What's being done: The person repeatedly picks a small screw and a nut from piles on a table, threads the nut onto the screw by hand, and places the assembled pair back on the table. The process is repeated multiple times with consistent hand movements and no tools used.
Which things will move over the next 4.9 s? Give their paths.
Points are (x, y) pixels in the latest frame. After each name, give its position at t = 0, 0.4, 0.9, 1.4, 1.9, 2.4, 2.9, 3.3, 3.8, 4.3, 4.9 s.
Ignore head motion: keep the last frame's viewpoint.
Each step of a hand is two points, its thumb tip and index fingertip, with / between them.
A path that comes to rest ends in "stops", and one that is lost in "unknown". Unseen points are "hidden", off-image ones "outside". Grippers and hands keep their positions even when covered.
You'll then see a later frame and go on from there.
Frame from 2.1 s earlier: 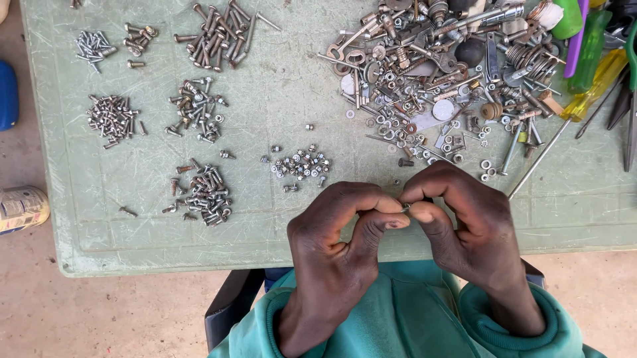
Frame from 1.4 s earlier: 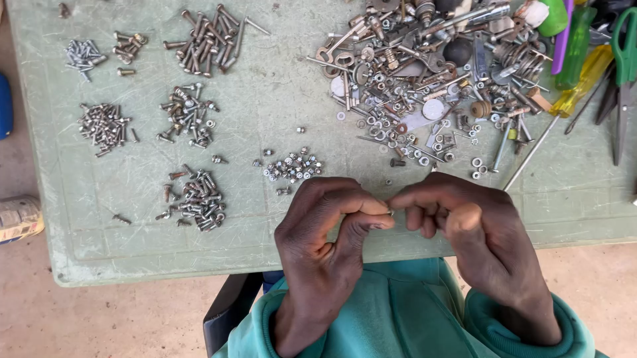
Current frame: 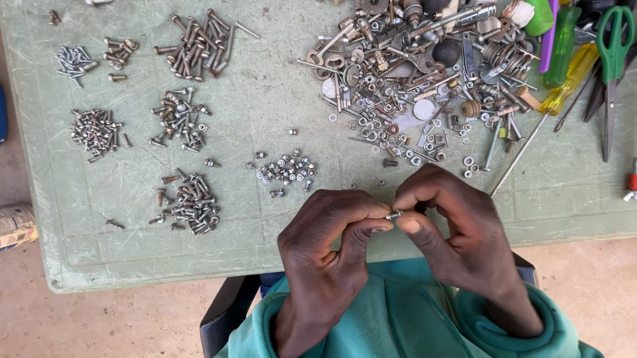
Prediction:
small silver screw: (391, 217) (386, 218) (387, 218) (387, 224) (382, 216) (374, 218) (366, 221) (362, 222) (307, 208) hidden hidden
small silver nut: (399, 214) (391, 217) (392, 216) (389, 216) (386, 215) (379, 218) (372, 220) (370, 221) (311, 206) hidden hidden
left hand: (373, 210)/(389, 219) (369, 212)/(385, 216) (367, 213)/(382, 218) (365, 211)/(380, 216) (360, 209)/(378, 216) (358, 211)/(377, 217) (346, 210)/(366, 219) (340, 212)/(357, 220) (298, 203)/(299, 201) (128, 124)/(129, 116) (156, 169)/(164, 143)
right hand: (408, 218)/(403, 212) (403, 215)/(403, 214) (412, 215)/(397, 215) (396, 216)/(395, 221) (404, 211)/(396, 217) (392, 211)/(389, 227) (384, 212)/(381, 215) (375, 207)/(377, 221) (405, 134)/(404, 141) (387, 114)/(380, 95) (425, 99)/(419, 95)

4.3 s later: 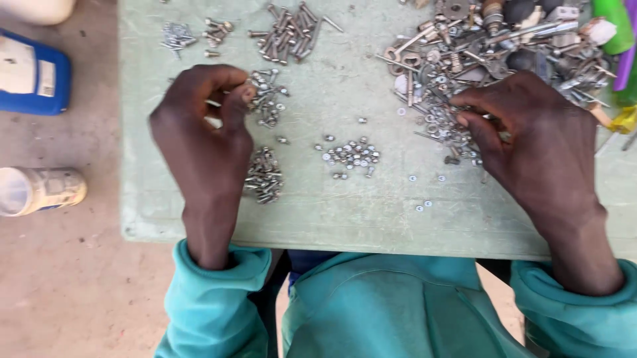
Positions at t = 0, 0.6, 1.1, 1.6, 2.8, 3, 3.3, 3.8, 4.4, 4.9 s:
small silver screw: hidden hidden (272, 124) (424, 173) (470, 188) (468, 189) (466, 193) (467, 195) (471, 202) (457, 199)
small silver nut: hidden hidden hidden hidden (470, 191) (468, 191) (471, 190) (475, 191) (473, 204) (460, 200)
left hand: (240, 92)/(246, 84) (242, 139)/(255, 116) (252, 137)/(262, 127) (415, 170)/(424, 165) (443, 185)/(461, 186) (438, 188)/(461, 193) (450, 190)/(463, 193) (452, 193)/(462, 196) (446, 195)/(464, 198) (437, 191)/(451, 195)
right hand: (462, 114)/(458, 95) (505, 102)/(499, 98) (476, 116)/(460, 100) (507, 113)/(516, 117) (471, 198)/(468, 181) (476, 195)/(465, 188) (484, 187)/(467, 191) (488, 201)/(466, 189) (499, 194)/(475, 215) (475, 203)/(469, 188)

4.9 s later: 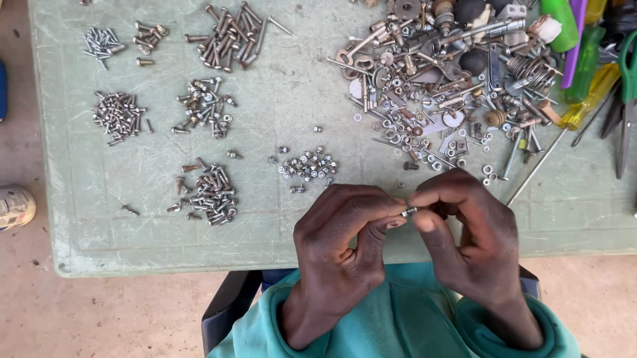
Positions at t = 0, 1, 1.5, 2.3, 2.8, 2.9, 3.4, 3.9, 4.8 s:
small silver screw: (407, 213) (406, 213) (414, 221) (408, 215) (403, 214) (395, 209) (400, 216) (402, 213) (388, 224)
small silver nut: (413, 210) (410, 210) (416, 219) (411, 212) (406, 213) (398, 209) (402, 216) (404, 211) (392, 221)
left hand: (386, 205)/(400, 209) (388, 207)/(403, 208) (395, 212)/(411, 216) (388, 208)/(405, 211) (380, 204)/(400, 210) (373, 202)/(392, 208) (371, 206)/(397, 214) (378, 205)/(398, 213) (366, 212)/(384, 219)
right hand: (426, 214)/(422, 196) (422, 212)/(414, 211) (428, 200)/(429, 236) (422, 194)/(420, 228) (420, 199)/(412, 216) (423, 209)/(401, 199) (413, 207)/(409, 220) (422, 209)/(407, 209) (405, 201)/(407, 235)

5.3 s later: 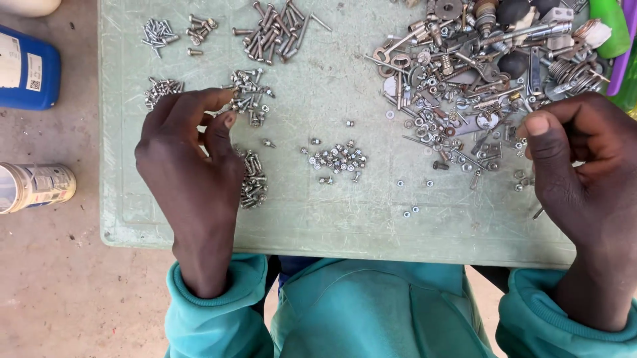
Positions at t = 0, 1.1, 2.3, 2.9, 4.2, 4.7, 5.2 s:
small silver screw: hidden hidden (428, 196) (446, 204) (459, 220) (467, 229) (466, 219)
small silver nut: hidden hidden (452, 201) (452, 201) (459, 220) stops
left hand: (217, 124)/(232, 97) (271, 82)/(282, 74) (420, 195)/(419, 186) (429, 198)/(434, 205) (436, 212)/(450, 228) (439, 241)/(461, 243) (443, 214)/(457, 228)
right hand: (530, 116)/(527, 131) (508, 131)/(506, 127) (458, 209)/(454, 197) (456, 211)/(459, 192) (472, 225)/(460, 219) (469, 212)/(474, 250) (473, 229)/(467, 207)

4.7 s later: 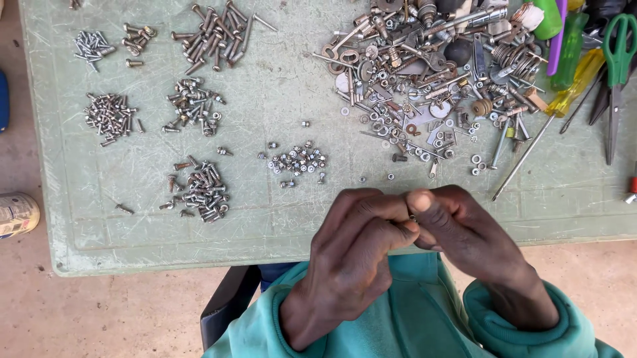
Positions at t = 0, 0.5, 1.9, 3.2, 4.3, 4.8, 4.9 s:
small silver screw: (412, 217) (411, 207) (405, 208) (398, 211) (393, 206) (392, 211) (393, 211)
small silver nut: (410, 208) (413, 208) hidden (402, 213) (396, 205) stops
left hand: (386, 232)/(409, 232) (389, 204)/(404, 217) (371, 207)/(394, 220) (376, 208)/(386, 224) (354, 210)/(370, 236) (349, 225)/(371, 237) (351, 221)/(369, 238)
right hand: (419, 199)/(430, 236) (423, 216)/(418, 194) (422, 210)/(409, 205) (412, 202)/(411, 221) (410, 203)/(402, 205) (402, 190)/(403, 216) (403, 199)/(401, 210)

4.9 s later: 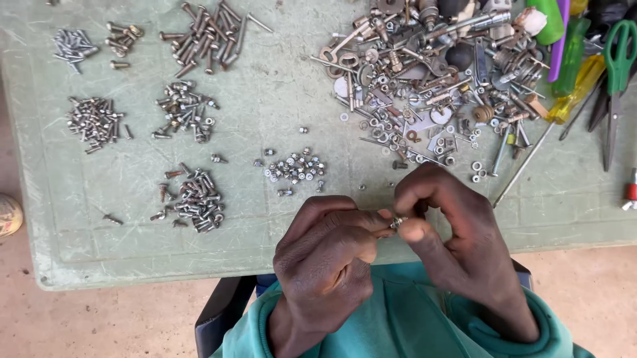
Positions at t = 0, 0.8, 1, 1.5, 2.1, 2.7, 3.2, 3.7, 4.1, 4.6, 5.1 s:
small silver screw: (395, 225) (400, 232) (359, 215) hidden hidden hidden hidden hidden hidden hidden hidden
small silver nut: (398, 222) (402, 230) (363, 213) hidden hidden hidden hidden hidden hidden hidden hidden
small silver screw: hidden hidden hidden hidden hidden (146, 141) (271, 186) (424, 205) (407, 212) (405, 215) (402, 212)
small silver nut: hidden hidden hidden hidden hidden hidden hidden (438, 206) (417, 210) (412, 212) (409, 212)
left hand: (351, 234)/(371, 253) (359, 233)/(376, 260) (329, 216)/(338, 248) (145, 110)/(146, 134) (136, 172)/(146, 156) (118, 163)/(127, 132) (256, 179)/(255, 179) (407, 202)/(408, 214) (392, 207)/(393, 222) (370, 219)/(393, 230) (365, 214)/(385, 230)
right hand: (406, 214)/(402, 222) (411, 208)/(411, 233) (454, 180)/(434, 195) (459, 150)/(462, 150) (444, 143)/(445, 139) (473, 158)/(467, 151) (472, 192)/(472, 176) (435, 217)/(446, 197) (413, 223)/(422, 202) (433, 203)/(419, 223) (414, 215)/(411, 203)

